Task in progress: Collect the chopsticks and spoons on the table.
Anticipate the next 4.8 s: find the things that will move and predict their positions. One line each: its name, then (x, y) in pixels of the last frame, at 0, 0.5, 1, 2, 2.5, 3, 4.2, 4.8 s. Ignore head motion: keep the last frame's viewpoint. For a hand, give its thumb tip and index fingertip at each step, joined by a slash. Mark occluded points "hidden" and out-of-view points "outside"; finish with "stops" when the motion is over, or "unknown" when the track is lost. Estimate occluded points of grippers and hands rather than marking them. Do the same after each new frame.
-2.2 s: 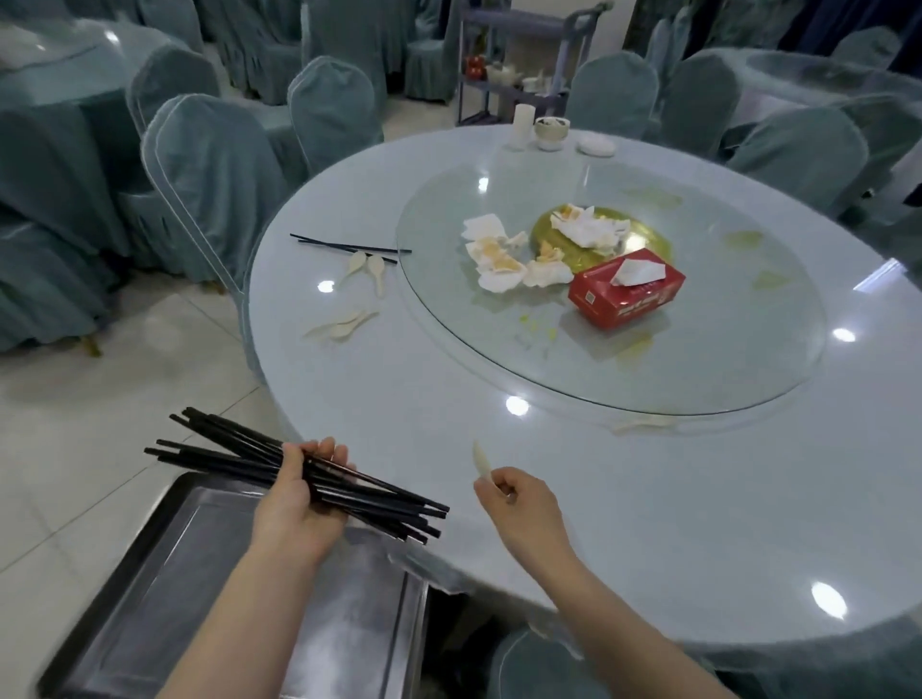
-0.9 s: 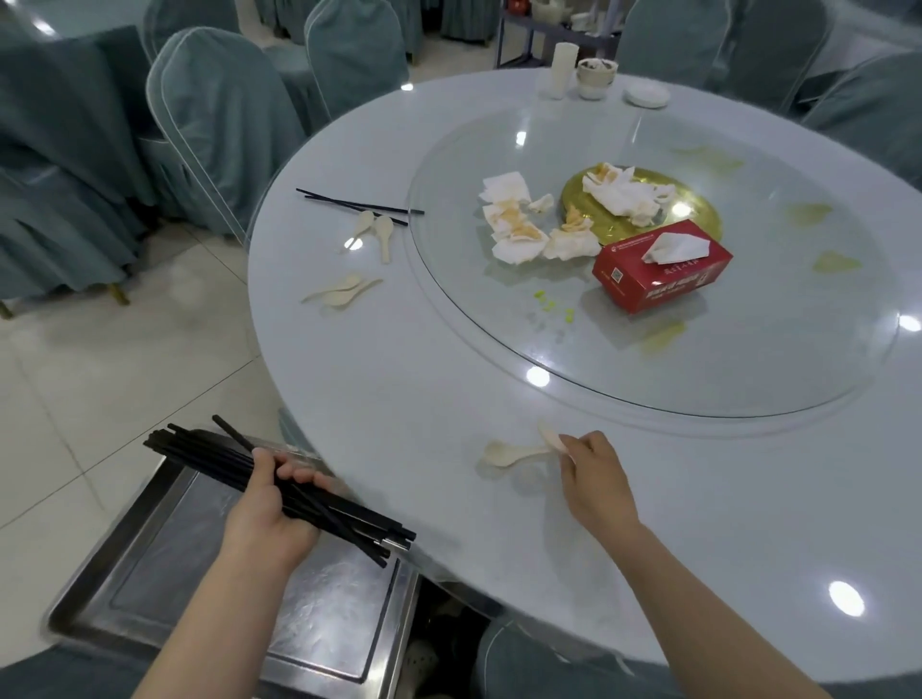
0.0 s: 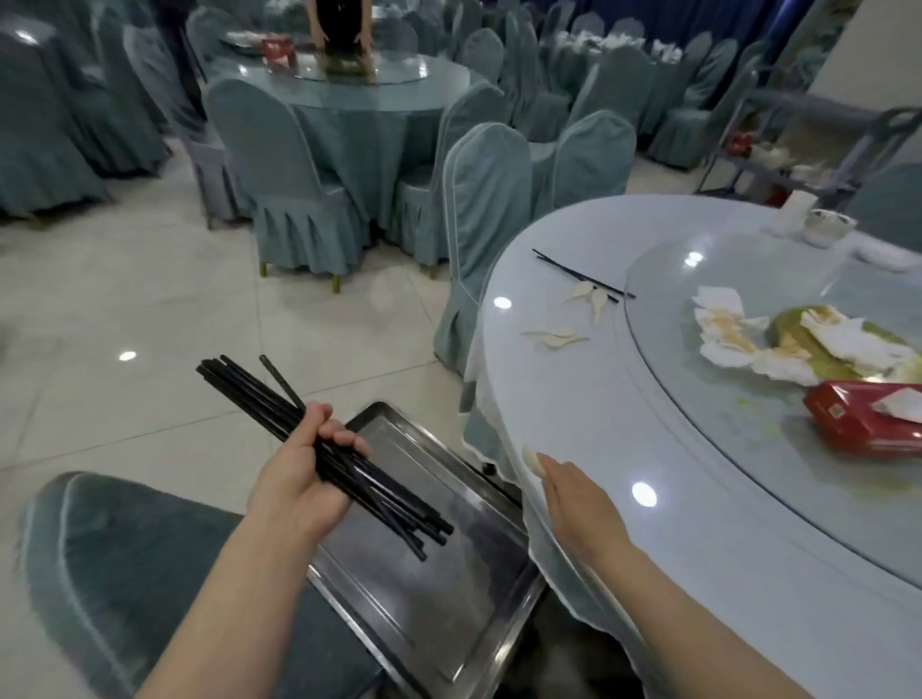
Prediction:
bundle of black chopsticks: (324, 453) outside outside (44, 216) (254, 181) (398, 165) (578, 229) (595, 273)
stack of white spoons: (534, 464) (107, 445) outside (177, 243) (361, 241) (479, 259) (565, 330) (566, 350)
white soup spoon: (549, 334) (549, 334) (549, 334) (549, 334) (549, 334) (549, 334) (570, 332) hidden
left hand: (318, 397)/(327, 410) outside outside (57, 197)/(50, 196) (266, 167)/(263, 168) (417, 147)/(404, 152) (593, 236)/(584, 234) (578, 280)/(583, 270)
right hand: (546, 476)/(533, 450) (95, 455)/(128, 461) outside/(13, 415) (167, 256)/(174, 261) (353, 244)/(353, 257) (472, 267)/(463, 268) (559, 329)/(554, 334) (558, 341)/(562, 355)

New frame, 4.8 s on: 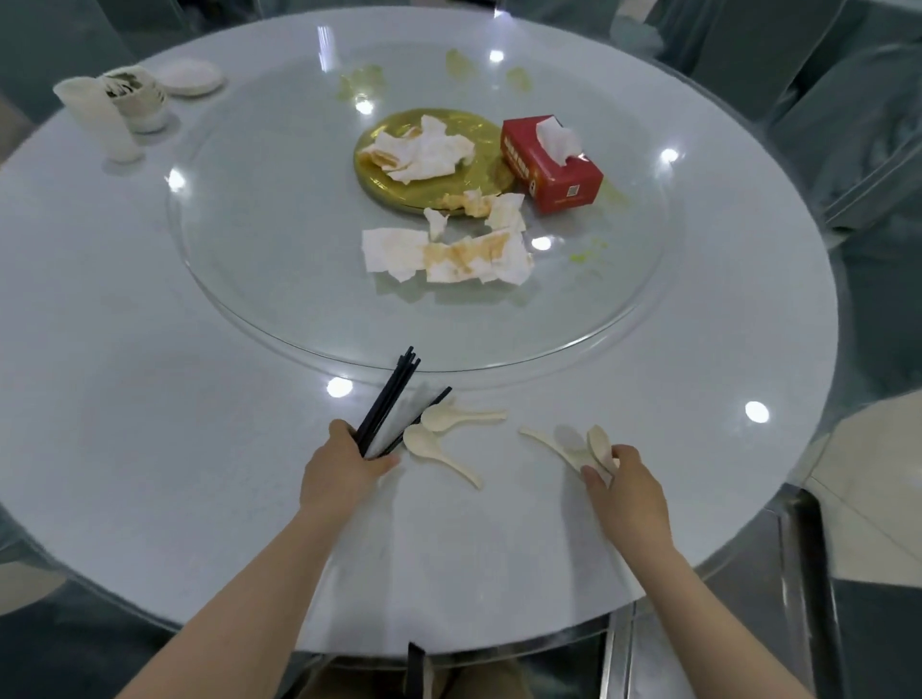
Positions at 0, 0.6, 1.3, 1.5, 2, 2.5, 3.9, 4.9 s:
bundle of black chopsticks: (372, 425) (352, 441) (281, 471) (256, 479) (222, 498) (219, 505) hidden hidden
stack of white spoons: (602, 451) (569, 422) (551, 463) (508, 451) (431, 443) (445, 409) hidden outside
pair of black chopsticks: (406, 428) (342, 485) (309, 462) hidden hidden hidden hidden hidden
left hand: (397, 455)/(356, 449) (346, 467)/(331, 484) (295, 442)/(311, 444) (267, 447)/(278, 445) (226, 461)/(230, 461) (217, 468)/(223, 465) unknown
right hand: (588, 466)/(606, 457) (587, 451)/(574, 451) (568, 491)/(570, 452) (532, 483)/(521, 450) (452, 456)/(446, 437) (470, 420)/(462, 411) unknown

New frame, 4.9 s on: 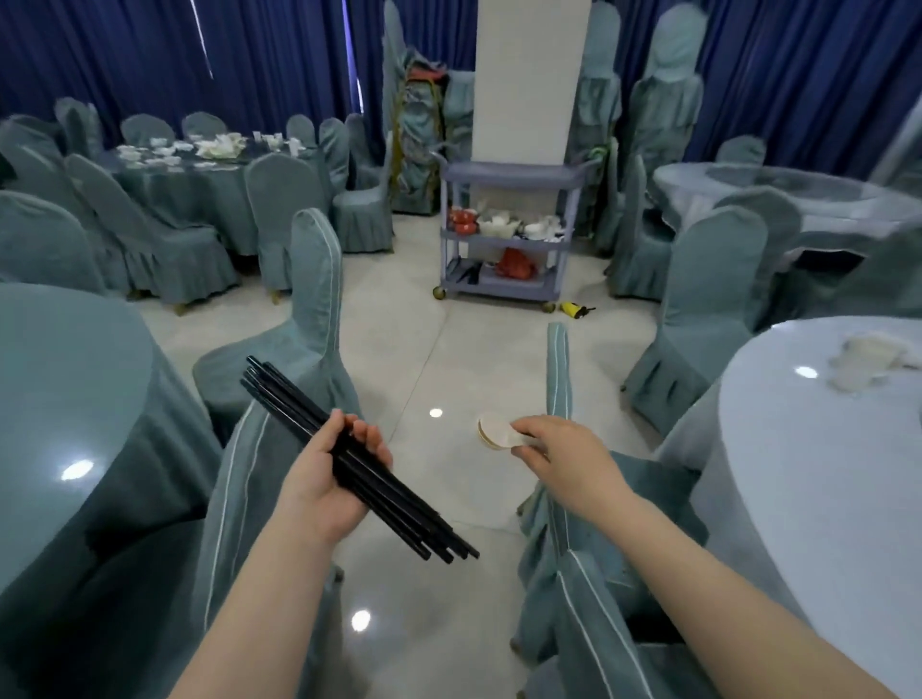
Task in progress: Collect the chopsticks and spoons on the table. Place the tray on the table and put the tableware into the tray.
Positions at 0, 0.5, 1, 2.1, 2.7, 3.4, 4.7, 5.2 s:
bundle of black chopsticks: (357, 461) (447, 321) (485, 267) (686, 238) (787, 247) (850, 286) (910, 324) (917, 281)
stack of white spoons: (504, 434) (553, 336) (558, 280) (730, 289) (783, 324) (833, 344) stops
left hand: (346, 408)/(356, 421) (450, 284)/(452, 287) (490, 240)/(495, 240) (705, 228)/(700, 226) (807, 249)/(800, 244) (867, 300)/(864, 296) (902, 338)/outside (918, 299)/outside
right hand: (512, 443)/(505, 428) (566, 344)/(562, 332) (579, 287)/(566, 269) (732, 295)/(739, 295) (775, 333)/(784, 338) (813, 352)/(829, 363) (813, 329)/(829, 342) (837, 311)/(866, 317)

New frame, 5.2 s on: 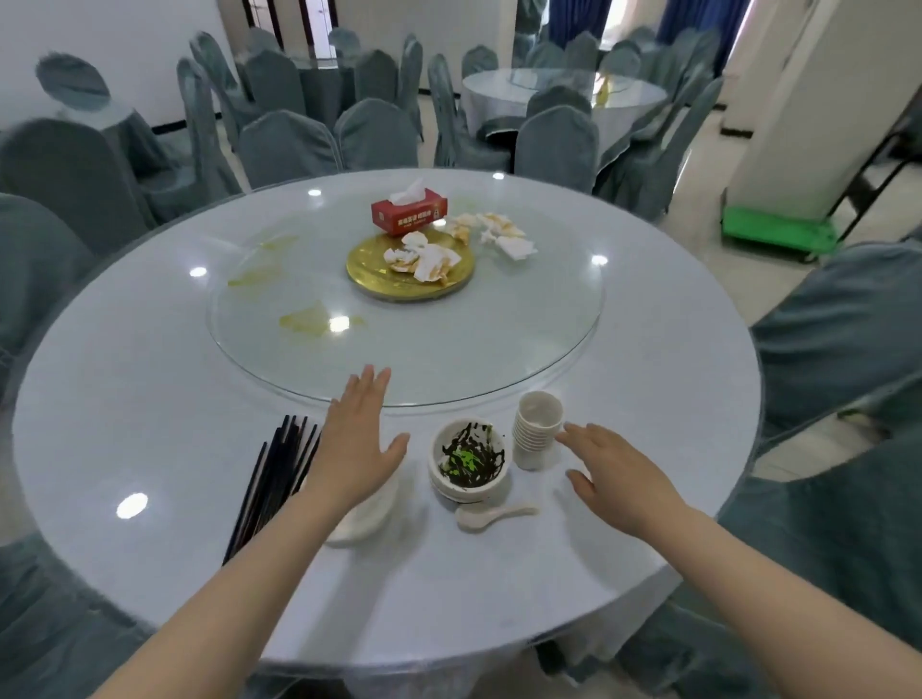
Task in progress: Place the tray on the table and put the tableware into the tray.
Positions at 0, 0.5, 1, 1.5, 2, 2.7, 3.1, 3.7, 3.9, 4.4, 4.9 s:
left hand: (404, 428)/(383, 364) (874, 240)/(883, 142) outside outside outside outside outside (774, 138)/(770, 134) (731, 149)/(728, 144) (644, 190)/(641, 186) (602, 242)/(597, 241)
right hand: (567, 465)/(553, 423) outside unknown

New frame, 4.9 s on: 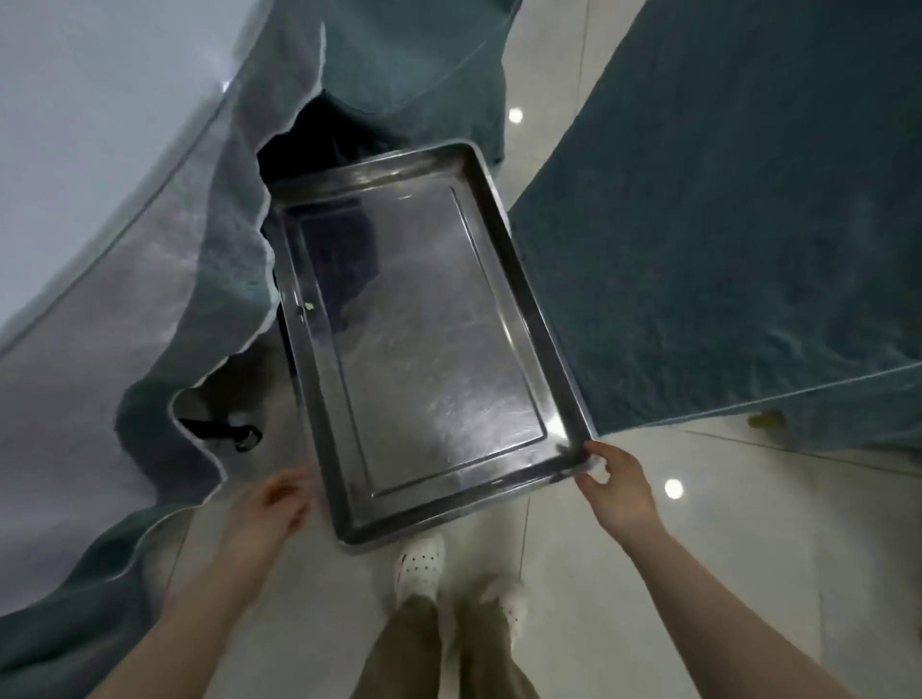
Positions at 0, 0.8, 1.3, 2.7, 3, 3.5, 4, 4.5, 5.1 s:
rectangular steel tray: (425, 339) (429, 393) (448, 443) hidden hidden hidden hidden outside outside
left hand: (304, 494)/(316, 475) (323, 539)/(280, 479) (350, 639)/(303, 582) unknown
right hand: (576, 473)/(582, 449) (609, 502)/(605, 436) (637, 485)/(619, 426) unknown

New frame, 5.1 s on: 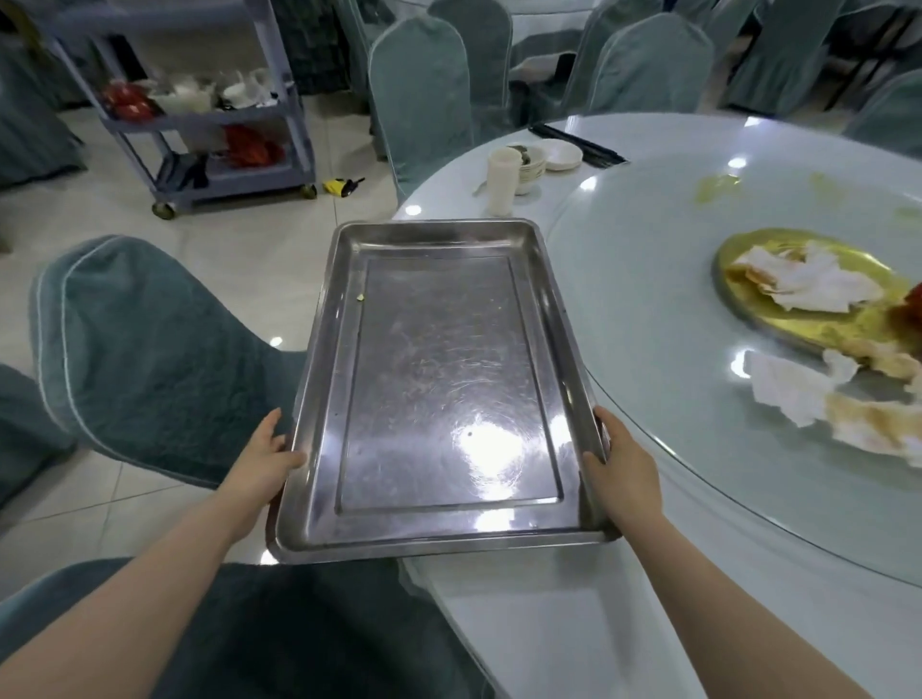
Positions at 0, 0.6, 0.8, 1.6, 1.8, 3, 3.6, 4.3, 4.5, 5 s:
rectangular steel tray: (444, 382) (451, 352) stops
stack of white cups: (503, 180) (503, 180) (503, 180) (503, 180) (503, 180) (503, 180) (503, 180) (506, 177) (506, 180) (479, 212)
left hand: (303, 457)/(274, 408) (88, 660)/(89, 552) outside outside outside (239, 39)/(247, 20) (395, 70)/(412, 62) (520, 145)/(537, 154) (523, 164)/(527, 164) (543, 163)/(549, 160)
right hand: (593, 457)/(590, 410) (395, 588)/(416, 521) outside/(141, 621) (20, 306)/outside (97, 232)/(85, 188) (317, 137)/(331, 125) (381, 151)/(398, 147) (493, 169)/(511, 166) (495, 167)/(511, 173) (480, 197)/(482, 200)

